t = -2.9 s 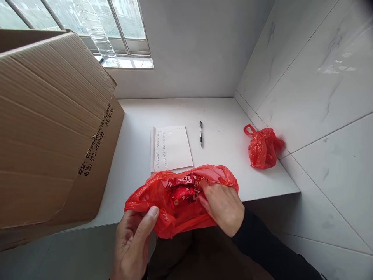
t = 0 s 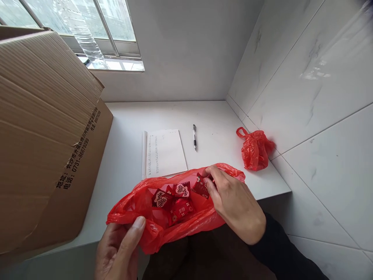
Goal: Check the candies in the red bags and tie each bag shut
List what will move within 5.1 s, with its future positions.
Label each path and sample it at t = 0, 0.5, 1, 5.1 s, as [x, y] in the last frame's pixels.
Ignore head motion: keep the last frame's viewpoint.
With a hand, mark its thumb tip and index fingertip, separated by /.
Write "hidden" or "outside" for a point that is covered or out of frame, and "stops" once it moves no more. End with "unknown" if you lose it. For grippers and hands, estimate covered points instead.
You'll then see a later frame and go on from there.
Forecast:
red plastic bag of wrapped candies: [174, 207] [174, 207] [173, 206] [164, 175]
left hand: [146, 220]/[136, 196] [147, 226]/[137, 200] [145, 225]/[139, 202] [117, 158]/[120, 160]
right hand: [210, 180]/[205, 180] [210, 182]/[202, 182] [167, 202]/[167, 199] [203, 181]/[186, 180]

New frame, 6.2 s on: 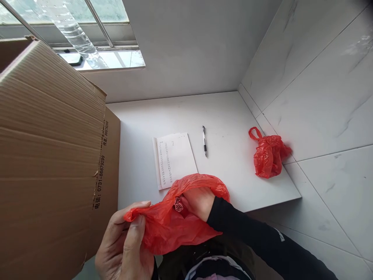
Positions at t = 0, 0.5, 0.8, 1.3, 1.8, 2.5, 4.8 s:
red plastic bag of wrapped candies: [180, 214] [181, 213] [182, 214] [185, 216] [191, 210] [192, 210] [176, 246]
left hand: [137, 215]/[141, 210] [137, 215]/[140, 209] [141, 217]/[144, 210] [143, 215]/[146, 210] [148, 218]/[150, 212] [149, 228]/[153, 227] [170, 217]/[189, 211]
right hand: [185, 196]/[178, 197] [203, 195]/[199, 199] [203, 209]/[194, 209] [209, 209]/[192, 198] [223, 205]/[213, 200] [239, 203]/[230, 206] [202, 243]/[199, 238]

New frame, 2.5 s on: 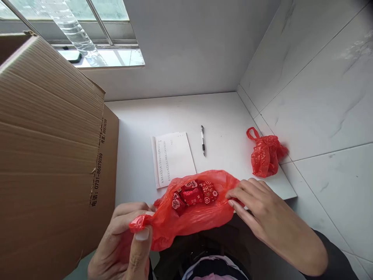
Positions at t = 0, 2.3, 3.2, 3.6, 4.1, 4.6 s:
red plastic bag of wrapped candies: [189, 207] [172, 241] [191, 223] [186, 212] [187, 204] [186, 202]
left hand: [146, 223]/[150, 223] [167, 212]/[186, 207] [183, 217]/[193, 205] [146, 234]/[154, 216] [183, 211]/[183, 192] [183, 209]/[184, 191]
right hand: [236, 201]/[227, 203] [198, 238]/[195, 233] [197, 200]/[193, 200] [218, 182]/[219, 187] [192, 206]/[188, 202] [193, 203]/[188, 199]

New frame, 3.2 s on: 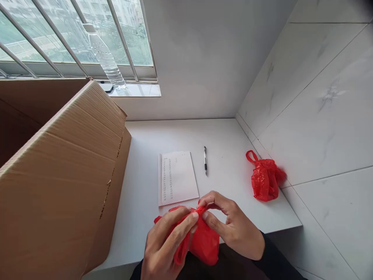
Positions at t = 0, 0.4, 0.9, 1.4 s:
red plastic bag of wrapped candies: [197, 236] [190, 229] [190, 224] [189, 222]
left hand: [189, 230]/[199, 218] [149, 252]/[160, 231] [185, 232]/[187, 210] [186, 231]/[188, 209]
right hand: [202, 214]/[199, 214] [221, 200]/[222, 206] [195, 226]/[191, 222] [196, 224]/[191, 218]

